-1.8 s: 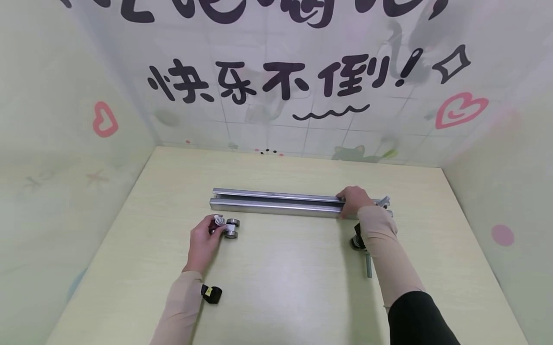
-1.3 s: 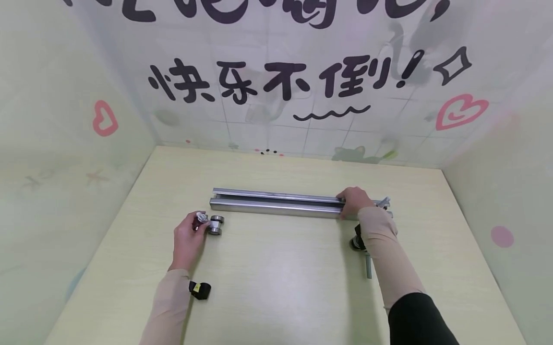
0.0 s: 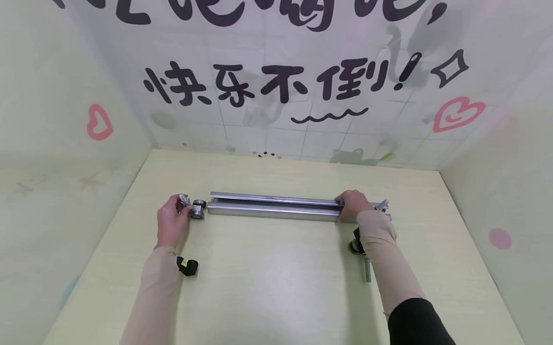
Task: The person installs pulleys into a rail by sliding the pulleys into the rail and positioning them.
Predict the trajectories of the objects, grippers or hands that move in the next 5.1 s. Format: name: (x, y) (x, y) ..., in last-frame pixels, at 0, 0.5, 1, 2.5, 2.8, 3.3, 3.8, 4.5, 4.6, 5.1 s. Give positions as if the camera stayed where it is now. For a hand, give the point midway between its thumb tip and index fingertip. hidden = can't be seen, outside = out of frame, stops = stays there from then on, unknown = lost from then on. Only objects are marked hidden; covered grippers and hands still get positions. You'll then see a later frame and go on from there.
metal wheeled pulley with bolt: (193, 206) (198, 202) (202, 199) (222, 196) (228, 196) stops
left hand: (181, 201) (188, 194) (192, 192) (215, 195) (222, 196) (224, 198) (222, 205) stops
right hand: (329, 210) (329, 210) (329, 210) (329, 210) (329, 210) (329, 210) (329, 211) (297, 201) (278, 194) (217, 193)

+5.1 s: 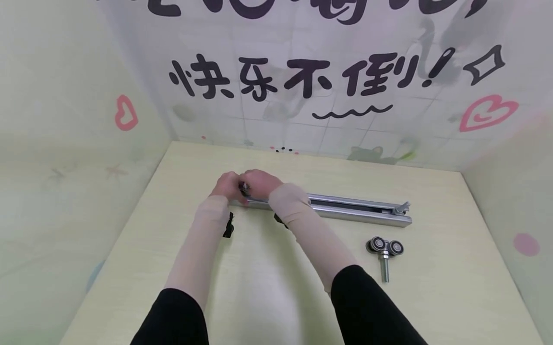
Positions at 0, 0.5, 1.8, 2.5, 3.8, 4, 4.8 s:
metal wheeled pulley with bolt: (245, 190) hidden (261, 194) (278, 196) (307, 198) (313, 199) (318, 198)
right hand: (237, 187) (231, 186) (251, 185) (270, 192) (301, 196) (307, 196) (318, 193)

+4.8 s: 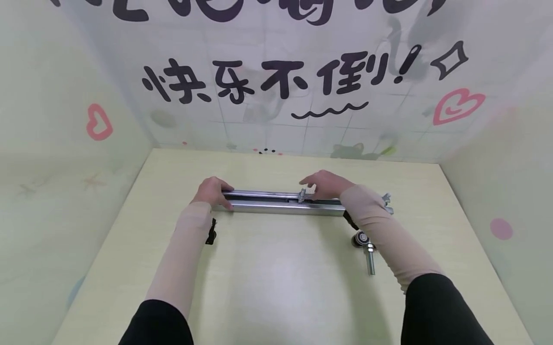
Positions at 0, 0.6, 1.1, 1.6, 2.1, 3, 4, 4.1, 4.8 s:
metal wheeled pulley with bolt: (367, 245) (367, 245) (367, 245) (367, 245) (367, 245) (368, 242) (349, 245) (345, 246) (322, 244)
left hand: (226, 199) (226, 199) (227, 200) (228, 198) (294, 226) (365, 265) (340, 268) (336, 269) (324, 270)
right hand: (300, 193) (340, 203) stops

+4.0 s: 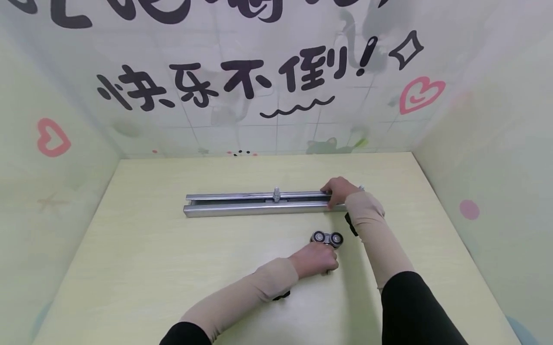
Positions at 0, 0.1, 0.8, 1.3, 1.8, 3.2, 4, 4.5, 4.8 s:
metal wheeled pulley with bolt: (327, 241) (323, 242) (299, 242) (293, 235) (293, 235) (269, 231) (220, 226) (198, 226) (186, 226)
left hand: (317, 265) (313, 266) (300, 269) (288, 230) (288, 229) (261, 223) (206, 217) (183, 216) (170, 216)

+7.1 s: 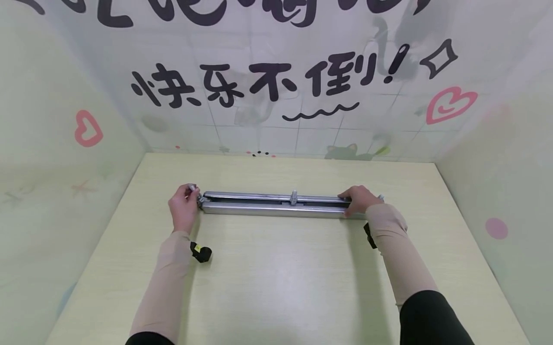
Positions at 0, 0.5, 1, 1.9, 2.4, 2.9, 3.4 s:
metal wheeled pulley with bolt: (199, 197) (202, 197) (201, 197) (203, 196) (211, 194) (217, 194) (219, 195)
left hand: (190, 188) (194, 188) (194, 188) (197, 187) (206, 188) (212, 189) (215, 191)

